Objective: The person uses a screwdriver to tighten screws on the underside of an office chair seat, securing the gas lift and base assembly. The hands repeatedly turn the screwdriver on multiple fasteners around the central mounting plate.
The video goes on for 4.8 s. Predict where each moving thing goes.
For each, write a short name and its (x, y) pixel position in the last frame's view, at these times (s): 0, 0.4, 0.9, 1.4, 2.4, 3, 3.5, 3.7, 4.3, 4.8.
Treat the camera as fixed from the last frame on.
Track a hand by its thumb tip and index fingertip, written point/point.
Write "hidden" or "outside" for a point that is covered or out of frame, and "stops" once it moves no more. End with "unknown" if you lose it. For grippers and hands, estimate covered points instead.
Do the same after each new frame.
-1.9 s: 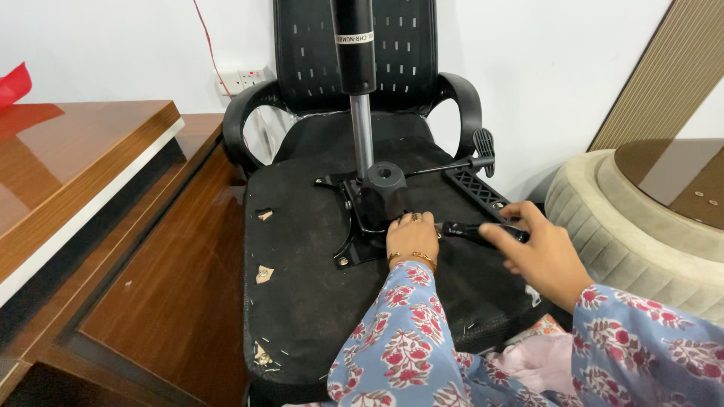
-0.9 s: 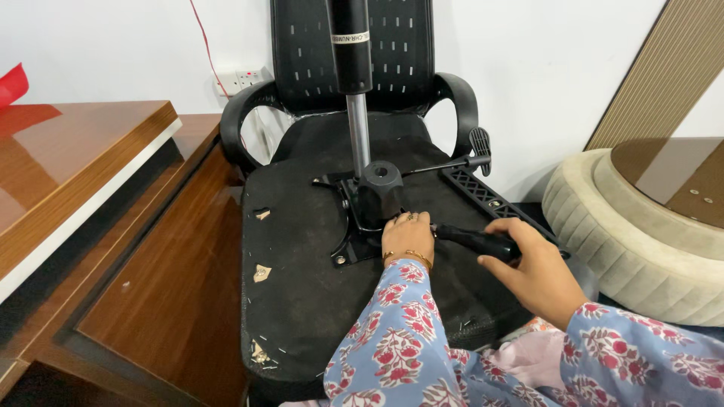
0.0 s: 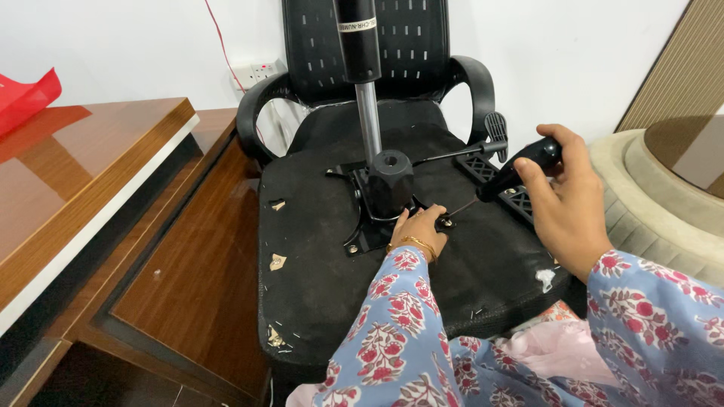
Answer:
black-handled screwdriver: (503, 179) (500, 177) (476, 167) (457, 157) (473, 162) (462, 164) (465, 159) (462, 155) (451, 157) (453, 152)
left hand: (444, 236)/(442, 212) (444, 236)/(443, 215) (444, 236)/(443, 216) (475, 175)/(452, 167) (435, 238)/(443, 208) (437, 238)/(443, 211) (474, 181)/(452, 169) (469, 174)/(450, 163) (465, 172)/(447, 157) (470, 169)/(439, 158)
right hand: (520, 163)/(539, 131) (516, 162)/(535, 128) (482, 148)/(489, 118) (452, 141)/(457, 115) (479, 130)/(489, 111) (460, 134)/(470, 113) (459, 131)/(492, 111) (467, 132)/(487, 118) (435, 139)/(427, 97) (437, 135)/(458, 113)

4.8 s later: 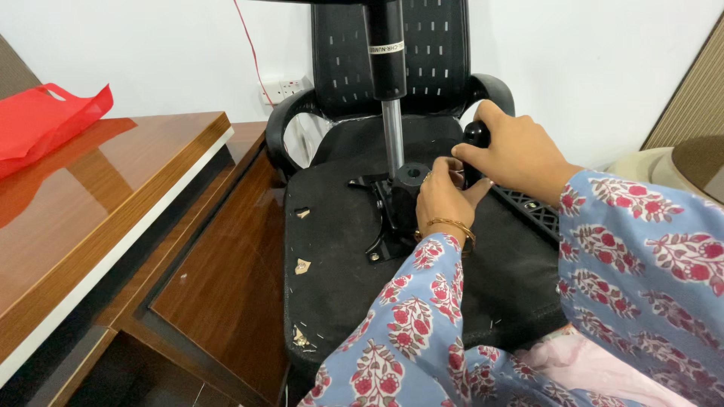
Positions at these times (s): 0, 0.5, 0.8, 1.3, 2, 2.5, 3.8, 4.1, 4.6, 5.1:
black-handled screwdriver: (473, 167) (468, 175) (472, 169) (482, 171) (481, 277) (459, 272) (497, 198) (482, 192) (511, 204) (503, 206)
left hand: (490, 184)/(459, 173) (489, 185)/(469, 176) (497, 185)/(463, 153) (500, 183)/(476, 160) (460, 229)/(460, 202) (437, 253)/(443, 230) (463, 224)/(458, 216) (459, 220)/(455, 213) (463, 223)/(458, 225) (460, 223)/(459, 224)
right hand: (458, 151)/(478, 131) (476, 162)/(476, 129) (470, 160)/(492, 144) (495, 178)/(489, 141) (495, 223)/(510, 220) (456, 291)/(479, 275) (511, 197)/(524, 161) (493, 195)/(496, 160) (529, 194)/(557, 158) (520, 191)/(542, 182)

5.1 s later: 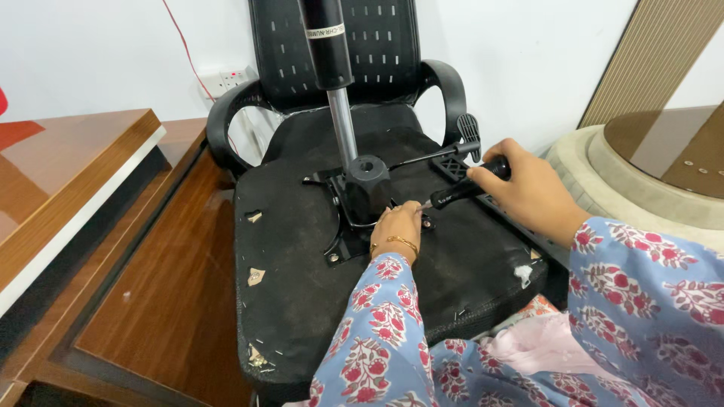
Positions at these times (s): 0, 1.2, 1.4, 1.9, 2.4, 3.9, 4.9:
black-handled screwdriver: (458, 191) (447, 206) (444, 190) (467, 120) (417, 102) (436, 128) (424, 139)
left hand: (419, 211)/(417, 212) (411, 219)/(412, 213) (410, 222)/(409, 220) (391, 190)/(373, 164) (385, 172)/(373, 149) (391, 149)/(374, 161) (391, 149)/(376, 162)
right hand: (473, 175)/(493, 165) (459, 200)/(487, 194) (456, 177)/(468, 169) (487, 83)/(512, 81) (419, 112)/(439, 59) (467, 134)/(492, 78) (439, 149)/(430, 93)

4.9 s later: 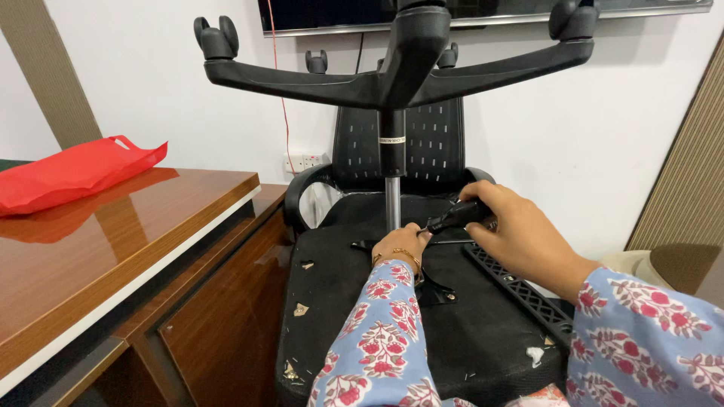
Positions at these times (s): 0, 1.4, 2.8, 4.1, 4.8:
black-handled screwdriver: (452, 219) (452, 223) (457, 229) (451, 224) (453, 236)
right hand: (462, 227)/(460, 191) (458, 214)/(474, 179) (475, 239)/(478, 205) (462, 232)/(477, 203) (465, 252)/(466, 217)

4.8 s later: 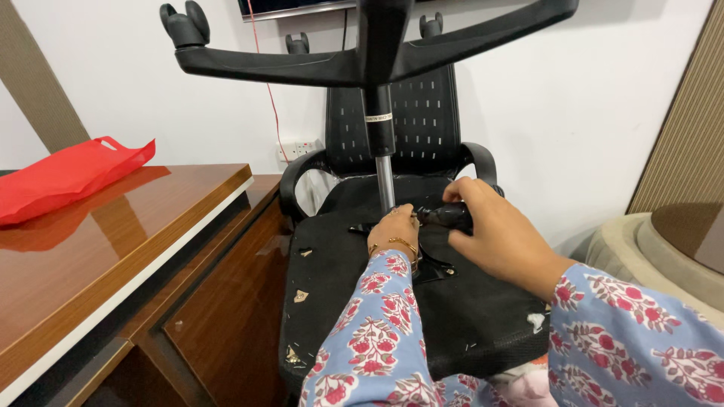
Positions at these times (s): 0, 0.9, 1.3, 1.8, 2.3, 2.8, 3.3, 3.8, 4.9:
black-handled screwdriver: (441, 216) (459, 212) (452, 221) (458, 214) (460, 227) (458, 217) stops
right hand: (454, 232)/(454, 196) (463, 227)/(484, 191) (468, 230)/(487, 217) (463, 228)/(487, 191) (471, 256)/(473, 203) (477, 229)/(505, 217) (475, 224)/(498, 203) (466, 221)/(489, 189) (467, 227)/(482, 185)

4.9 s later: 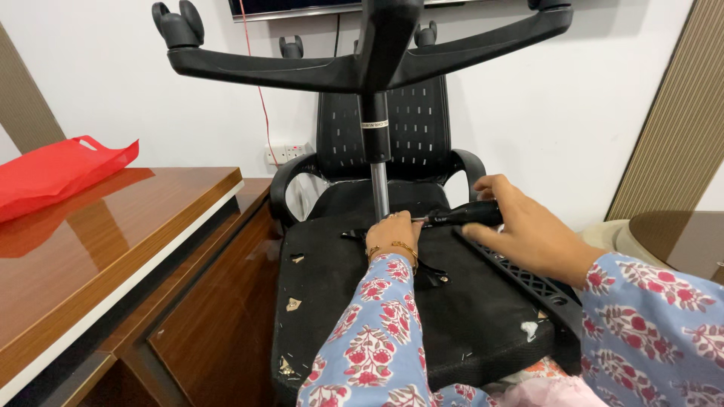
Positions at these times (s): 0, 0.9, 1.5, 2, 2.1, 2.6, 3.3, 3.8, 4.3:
black-handled screwdriver: (455, 216) (456, 218) (509, 246) (449, 273) (446, 279) (440, 281) (443, 291) (448, 284) (453, 278)
left hand: (420, 220)/(404, 225) (421, 223)/(404, 226) (391, 269)/(385, 244) (416, 295)/(403, 275) (414, 295)/(404, 278) (414, 291)/(407, 279) (414, 287)/(414, 284) (408, 289)/(408, 286) (407, 286)/(407, 284)
right hand: (465, 230)/(478, 188) (481, 215)/(501, 226) (543, 220)/(544, 243) (469, 268)/(480, 261) (460, 281)/(472, 266) (442, 300)/(445, 274) (452, 311)/(454, 285) (470, 306)/(458, 277) (467, 290)/(483, 261)

